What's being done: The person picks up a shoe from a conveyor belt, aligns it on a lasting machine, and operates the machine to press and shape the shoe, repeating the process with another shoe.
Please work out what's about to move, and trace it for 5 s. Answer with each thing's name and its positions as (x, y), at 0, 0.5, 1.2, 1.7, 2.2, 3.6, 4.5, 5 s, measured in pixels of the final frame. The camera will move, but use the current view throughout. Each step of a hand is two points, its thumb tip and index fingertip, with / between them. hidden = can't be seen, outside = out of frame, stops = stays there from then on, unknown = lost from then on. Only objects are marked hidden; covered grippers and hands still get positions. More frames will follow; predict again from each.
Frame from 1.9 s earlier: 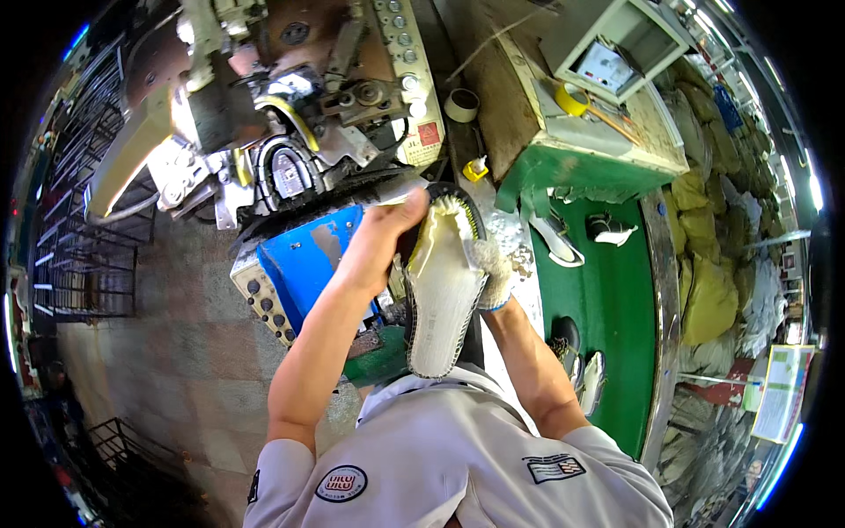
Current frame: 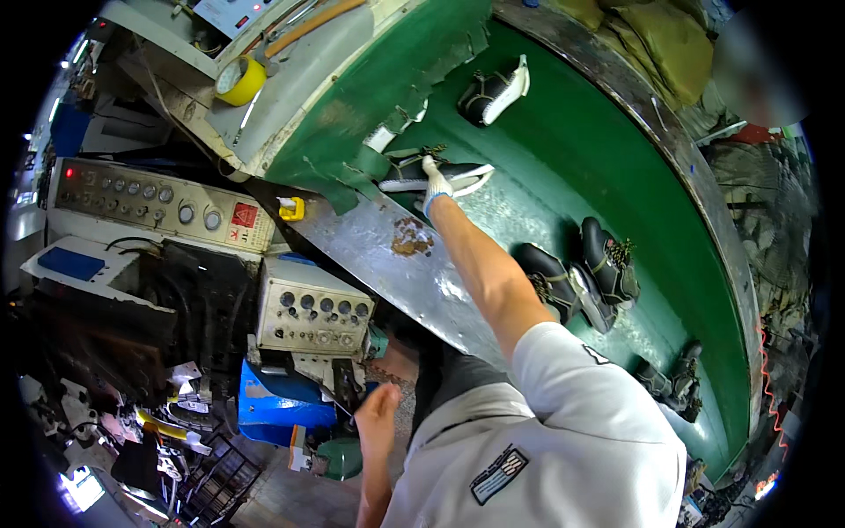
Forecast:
black shoe with yellow laces: (436, 174) (382, 219) (244, 439) (225, 433) (225, 432) (222, 447) (232, 448) (237, 448)
black shoe with yellow laces: (492, 92) (492, 92) (492, 92) (492, 92) (492, 92) (492, 92) (505, 101) (350, 205)
left hand: (395, 396)/(394, 388) (325, 412)/(326, 402) (234, 434)/(229, 426) (229, 439)/(233, 423) (226, 435)/(234, 416) (250, 439)/(227, 449) (239, 456)/(229, 460) (243, 445)/(236, 448)
right hand: (428, 164)/(438, 186) (406, 225)/(388, 211) (241, 413)/(244, 403) (221, 412)/(227, 403) (217, 411)/(221, 408) (323, 333)/(332, 311) (492, 109)/(516, 122) (408, 253)/(435, 192)

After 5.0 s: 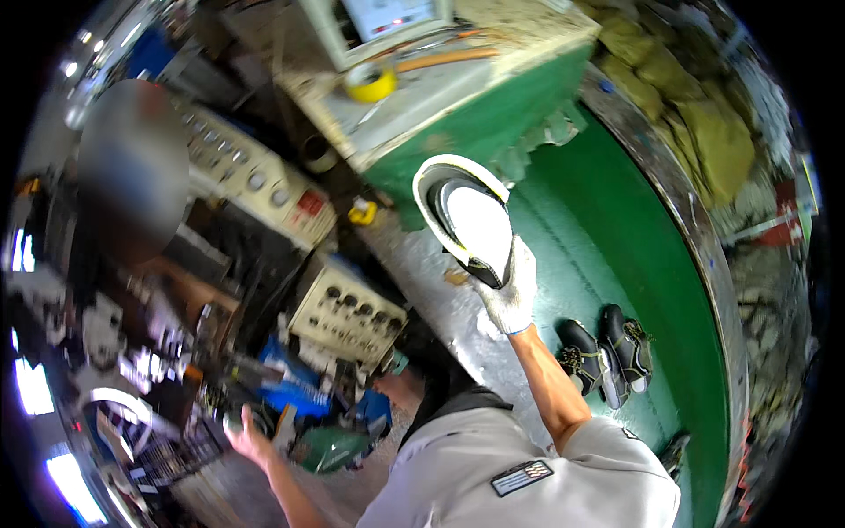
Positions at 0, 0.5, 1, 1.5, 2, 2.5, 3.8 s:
black shoe with yellow laces: (238, 409) (265, 417) hidden hidden hidden hidden hidden
black shoe with yellow laces: (465, 222) (242, 425) (232, 417) (226, 400) (227, 397) (233, 392) (236, 393)
left hand: (244, 409)/(233, 409) (255, 439)/(243, 425) (233, 400)/(225, 388) (220, 390)/(221, 374) (226, 397)/(242, 382) stops
right hand: (477, 279)/(518, 235) (317, 400)/(295, 381) (256, 381)/(259, 375) (238, 372)/(245, 358) (234, 368)/(239, 356) (241, 367)/(246, 355) (237, 373)/(249, 375)

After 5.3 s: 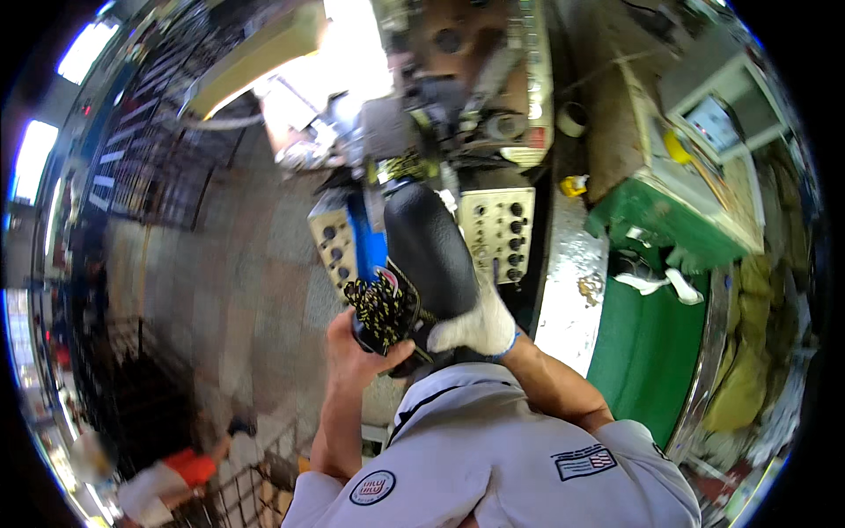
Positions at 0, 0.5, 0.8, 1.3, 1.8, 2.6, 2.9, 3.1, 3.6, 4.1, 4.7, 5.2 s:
black shoe with yellow laces: (412, 275) (615, 312) (625, 359) (647, 379) stops
black shoe with yellow laces: (400, 172) (388, 192) (384, 199) (412, 271) hidden hidden hidden hidden hidden (396, 285) (384, 301) (477, 288)
black shoe with yellow laces: (639, 273) (639, 273) (639, 273) (637, 271) (485, 225) (409, 179) (408, 179) (408, 180) (409, 177) (398, 194) stops
left hand: (408, 334)/(391, 303) (394, 205)/(360, 189) (382, 200)/(362, 188) (333, 265)/(329, 263) (456, 195)/(447, 188) (383, 194)/(402, 192) (385, 191)/(403, 194) (384, 187)/(407, 192) (385, 187)/(410, 190) (409, 296)/(398, 276) (386, 297)/(368, 286) (466, 265)/(452, 250)
right hand: (429, 343)/(443, 227) (604, 324)/(638, 310) (625, 318)/(642, 328) (626, 275)/(625, 271) (509, 227)/(488, 220) (440, 170)/(422, 176) (434, 174)/(420, 182) (438, 175)/(419, 185) (437, 169)/(425, 184) (550, 261)/(531, 261) (526, 263)/(519, 254) (497, 253)/(463, 245)

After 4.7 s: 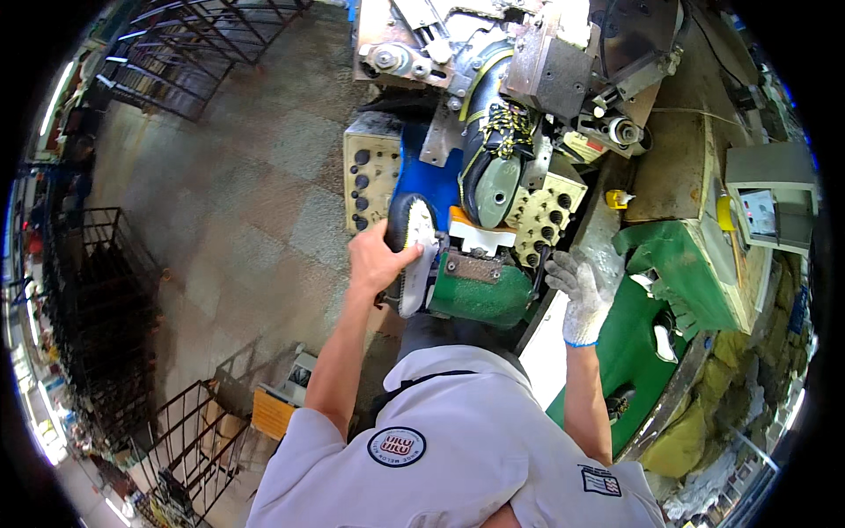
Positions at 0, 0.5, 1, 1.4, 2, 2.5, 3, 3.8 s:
black shoe with yellow laces: (413, 251) (552, 279) (603, 382) (581, 401) stops
black shoe with yellow laces: (494, 145) (494, 145) (428, 131) hidden hidden hidden hidden hidden
black shoe with yellow laces: (664, 338) (664, 338) (664, 338) (664, 329) (661, 314) (550, 224) (513, 157) (503, 132)
left hand: (418, 248)/(399, 229) (558, 253)/(540, 229) (441, 141)/(418, 126) (378, 201)/(361, 189) (583, 201)/(577, 193) (501, 123)/(510, 137) (458, 98)/(461, 103) (467, 110)/(457, 103)
right hand: (585, 264)/(573, 250) (579, 249)/(541, 225) (623, 346)/(619, 361) (663, 320)/(647, 343) (648, 332)/(639, 302) (568, 229)/(541, 215) (537, 159)/(517, 146) (530, 134)/(514, 125)

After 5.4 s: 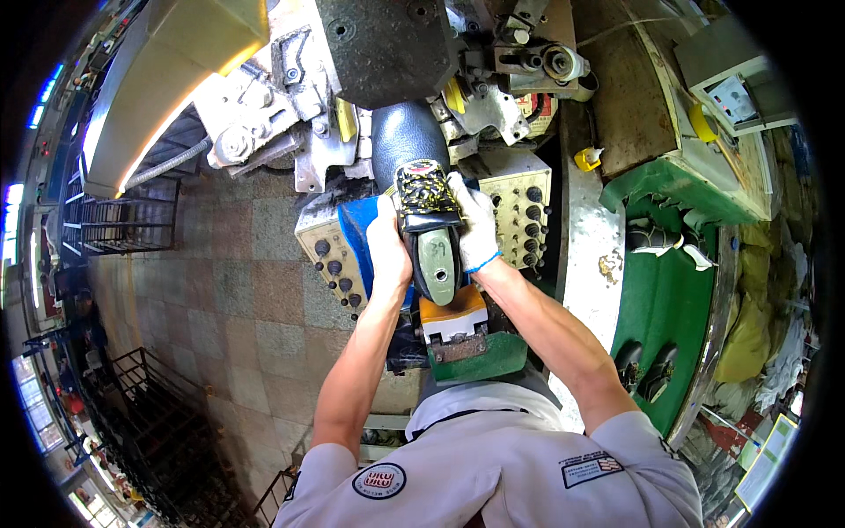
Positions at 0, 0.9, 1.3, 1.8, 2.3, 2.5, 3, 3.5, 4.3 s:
black shoe with yellow laces: hidden hidden (366, 340) (567, 315) (637, 330) (651, 349) stops
black shoe with yellow laces: (421, 201) (429, 234) (429, 234) (429, 234) (406, 228) (368, 211) hidden hidden hidden
black shoe with yellow laces: (651, 239) (651, 239) (651, 239) (651, 239) (651, 239) (651, 250) (639, 261) (462, 240) (418, 201)
left hand: (378, 200)/(416, 198) (445, 315)/(413, 294) (375, 380)/(365, 354) (407, 302)/(408, 294) (395, 230)/(358, 225) (356, 259)/(329, 239) (520, 233)/(503, 211) (404, 220)/(385, 200) (380, 196)/(416, 199)
right hand: (453, 176)/(433, 198) (584, 274)/(571, 261) (567, 282)/(547, 257) (630, 299)/(603, 262) (648, 277)/(650, 291) (639, 241)/(638, 251) (642, 270)/(611, 250) (496, 223)/(470, 207) (455, 180)/(435, 175)

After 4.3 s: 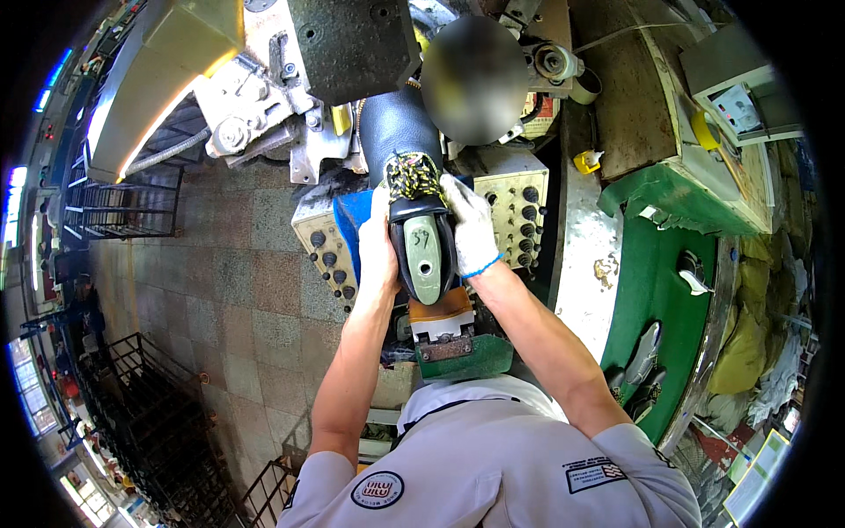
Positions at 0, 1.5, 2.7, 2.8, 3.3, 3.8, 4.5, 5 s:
black shoe with yellow laces: hidden (413, 299) (629, 320) (636, 334) stops
black shoe with yellow laces: (411, 195) (436, 216) (368, 226) (361, 230) hidden hidden hidden hidden
black shoe with yellow laces: (692, 273) (692, 273) (692, 273) (692, 273) (689, 283) (692, 286) (457, 242) (407, 195)
left hand: (374, 189)/(409, 193) (427, 316)/(401, 294) (402, 225)/(358, 210) (393, 220)/(360, 208) (315, 312)/(300, 313) (413, 241)/(404, 241) (392, 201)/(383, 187) (366, 197)/(394, 191)
right hand: (448, 176)/(430, 170) (566, 258)/(551, 245) (659, 293)/(644, 292) (657, 299)/(649, 309) (682, 273)/(675, 290) (679, 308)/(670, 286) (489, 233)/(467, 208) (441, 184)/(435, 164)

